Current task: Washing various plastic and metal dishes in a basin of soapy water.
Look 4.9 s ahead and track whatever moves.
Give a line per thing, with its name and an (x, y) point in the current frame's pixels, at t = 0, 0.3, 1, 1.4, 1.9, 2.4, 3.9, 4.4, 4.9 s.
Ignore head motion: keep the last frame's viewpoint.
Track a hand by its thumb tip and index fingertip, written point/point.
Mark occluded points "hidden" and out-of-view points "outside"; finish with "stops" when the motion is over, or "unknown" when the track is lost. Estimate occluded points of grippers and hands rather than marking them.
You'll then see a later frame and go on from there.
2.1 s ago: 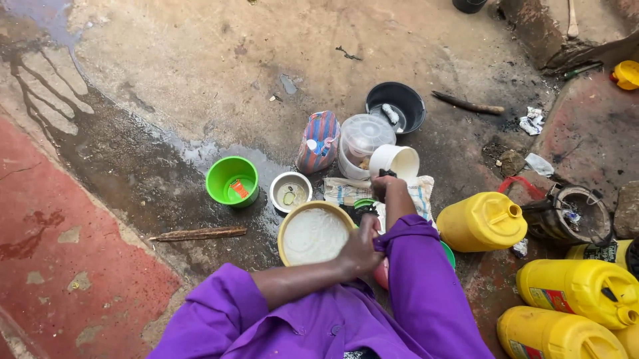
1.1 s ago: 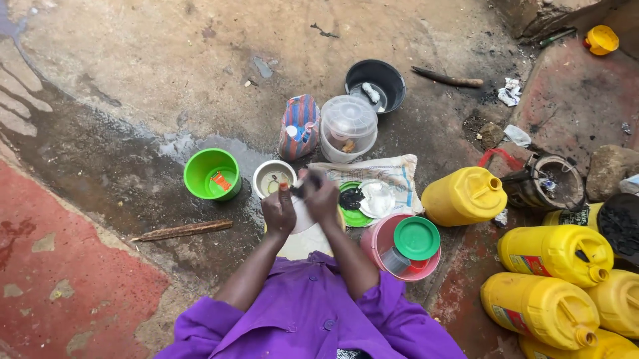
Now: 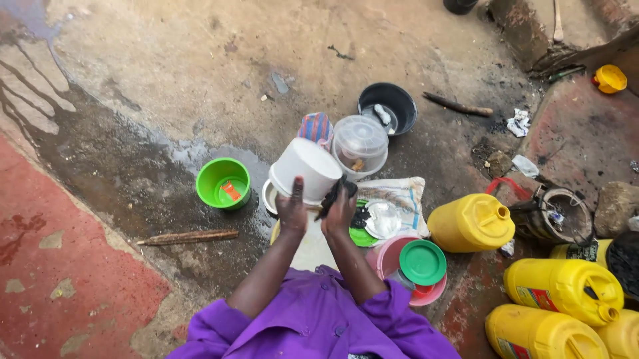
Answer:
small white plastic tub: (307, 172) (310, 201) (291, 210) (298, 190) (303, 200) (307, 210) (319, 206) (317, 213) (302, 201)
black scrubbing rag: (337, 194) (332, 178) (314, 200) (305, 203) (299, 202) (333, 183) (348, 249) (380, 231) (336, 224)
left hand: (304, 183)/(297, 171) (300, 185)/(303, 181) (272, 189)/(279, 193) (295, 195)/(290, 191) (291, 198)/(293, 205) (258, 187)/(283, 177) (279, 192)/(306, 190) (290, 228)/(292, 188) (299, 227)/(286, 205)
right hand: (345, 190)/(341, 182) (331, 181)/(329, 176) (314, 191)/(320, 190) (308, 200)/(320, 185) (293, 202)/(296, 190) (339, 174)/(329, 175) (337, 242)/(342, 236) (376, 237)/(384, 208) (306, 205)/(308, 199)

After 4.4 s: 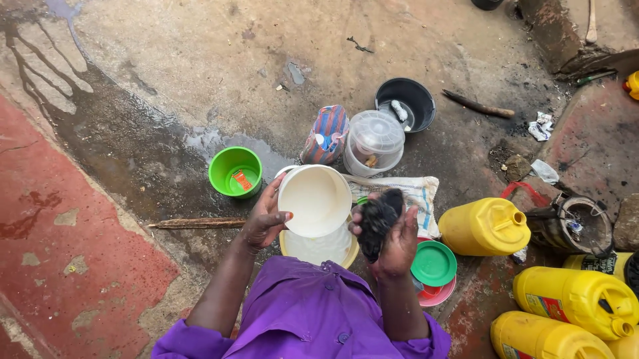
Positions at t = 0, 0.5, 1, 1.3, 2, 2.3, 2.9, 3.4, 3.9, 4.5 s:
small white plastic tub: (313, 201) (298, 189) (305, 188) (304, 198) (294, 202) (305, 208) (332, 227) (352, 248) (358, 260) (337, 254)
black scrubbing rag: (378, 221) (334, 213) (299, 207) (281, 204) hidden hidden hidden hidden (359, 272) hidden
left hand: (287, 217)/(289, 176) (295, 215)/(282, 192) (293, 211)/(284, 190) (284, 214)/(282, 187) (268, 212)/(269, 183) (281, 214)/(288, 187) (333, 237)/(331, 194) (344, 232)/(355, 215) (342, 251)/(353, 247) (319, 249)/(329, 252)
right hand: (375, 227)/(383, 198) (302, 193)/(304, 187) (289, 197)/(293, 191) (284, 199)/(294, 199) (278, 224)/(274, 211) (290, 236)/(285, 227) (303, 257)/(305, 240) (343, 284)/(338, 257) (349, 271)/(341, 270) (375, 242)/(376, 241)

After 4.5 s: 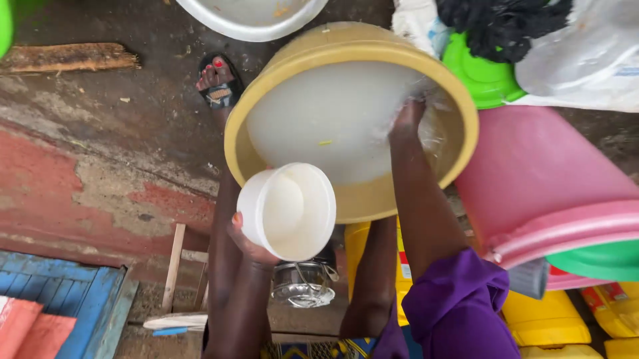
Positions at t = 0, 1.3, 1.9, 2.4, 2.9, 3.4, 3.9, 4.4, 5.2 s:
small white plastic tub: (287, 211) (327, 225) (303, 227) (281, 229) (295, 230) (300, 222) (305, 214) (283, 203) (318, 210)
black scrubbing rag: hidden (327, 245) (312, 232) (299, 220) (323, 164) (274, 180) (316, 173) (300, 276) (367, 230)
left hand: (237, 223)/(272, 182) (306, 220)/(292, 202) (296, 219)/(289, 209) (261, 198)/(257, 189) (275, 208)/(280, 219) (268, 219)/(277, 221) (267, 201)/(273, 208) (254, 210)/(257, 202) (284, 218)/(281, 175)
right hand: (381, 109)/(383, 106) (310, 225)/(308, 207) (305, 162)/(296, 165) (304, 249)/(305, 228) (321, 171)/(317, 164) (273, 223)/(268, 198) (309, 167)/(309, 162) (284, 290)/(286, 243) (357, 245)/(358, 217)

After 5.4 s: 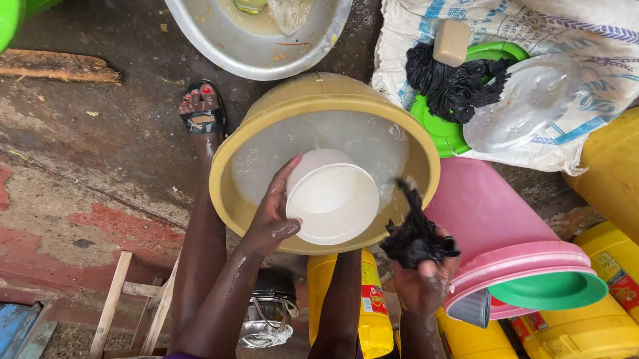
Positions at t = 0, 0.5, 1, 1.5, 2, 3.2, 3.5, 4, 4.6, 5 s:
small white plastic tub: (332, 197) (307, 184) (345, 180) (523, 338) (514, 288) stops
black scrubbing rag: (417, 237) (328, 192) (388, 156) (388, 156) (356, 132) (316, 184) (309, 192) (348, 204) (320, 192) (323, 195)
beige soap bar: (451, 42) (451, 42) (451, 42) (451, 42) (451, 42) (357, 154) (331, 185) hidden hidden hidden
left hand: (302, 225)/(296, 161) (302, 208)/(286, 169) (342, 217)/(301, 179) (339, 198)/(329, 183) (317, 194)/(309, 181) (319, 204)/(321, 187) (312, 192)/(320, 184) (339, 204)/(335, 186) (318, 199)/(326, 196) (314, 194)/(322, 189)
right hand: (421, 263)/(432, 232) (327, 202)/(324, 195) (357, 212)/(357, 203) outside (349, 144)/(356, 127) (313, 189)/(323, 169) (302, 194)/(307, 182) (368, 166)/(361, 165) (335, 190)/(336, 183) (336, 187)/(341, 174)

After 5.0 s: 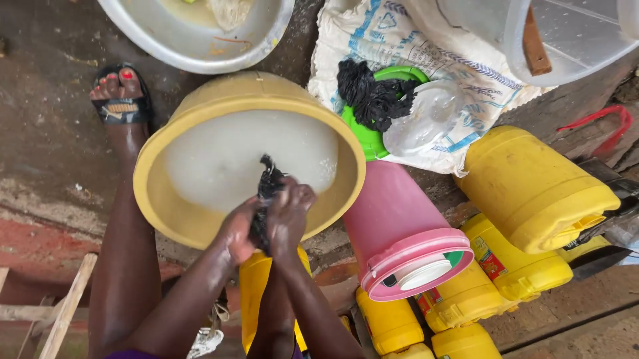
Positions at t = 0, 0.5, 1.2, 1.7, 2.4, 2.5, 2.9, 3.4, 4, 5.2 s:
black scrubbing rag: (267, 201) (265, 183) (288, 209) (256, 178) (257, 177) (265, 166) (260, 211) (281, 169) (278, 215) (246, 185)
beige soap bar: hidden (240, 230) (302, 159) (251, 227) (248, 225) (272, 192) (283, 184) (282, 202) (306, 189) (266, 217)
left hand: (257, 200)/(265, 196) (262, 201)/(278, 200) (265, 198)/(271, 183) (263, 191)/(275, 180) (258, 194)/(268, 185) (251, 200)/(260, 187) (258, 205)/(262, 195) (267, 199)/(272, 183) (274, 215)/(283, 208) (277, 190)/(294, 191)
right hand: (280, 193)/(284, 181) (225, 228)/(236, 211) (295, 189)/(296, 155) (242, 212)/(261, 202) (237, 218)/(249, 204) (254, 188)/(266, 183) (260, 179)/(281, 174) (249, 216)/(270, 198) (288, 182)/(293, 177) (246, 223)/(251, 208)

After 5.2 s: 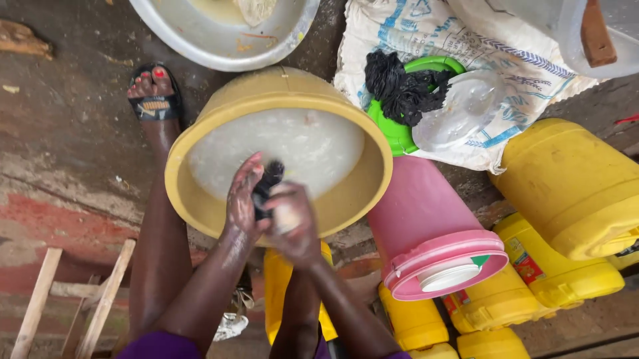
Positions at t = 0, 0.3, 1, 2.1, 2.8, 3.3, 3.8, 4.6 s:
black scrubbing rag: (267, 187) (301, 167) (269, 209) (259, 193) (320, 231) (357, 183) (340, 205) (328, 172)
beige soap bar: (286, 217) (286, 216) (397, 49) stops
metal serving spoon: hidden hidden hidden hidden (295, 211) (313, 199) (352, 186) (338, 165)
left hand: (297, 192)/(313, 193) (297, 207)/(307, 199) (245, 204)/(262, 198) (263, 188)/(259, 195) (317, 233)/(331, 231) (314, 227)/(321, 241) (336, 233)/(333, 237) (325, 226)/(326, 234)
right hand: (266, 224)/(271, 209) (263, 211)/(272, 204) (329, 157)/(338, 141) (257, 185)/(249, 171) (355, 269)/(348, 261) (387, 202)/(376, 198) (344, 221)/(351, 206) (328, 184)/(334, 174)

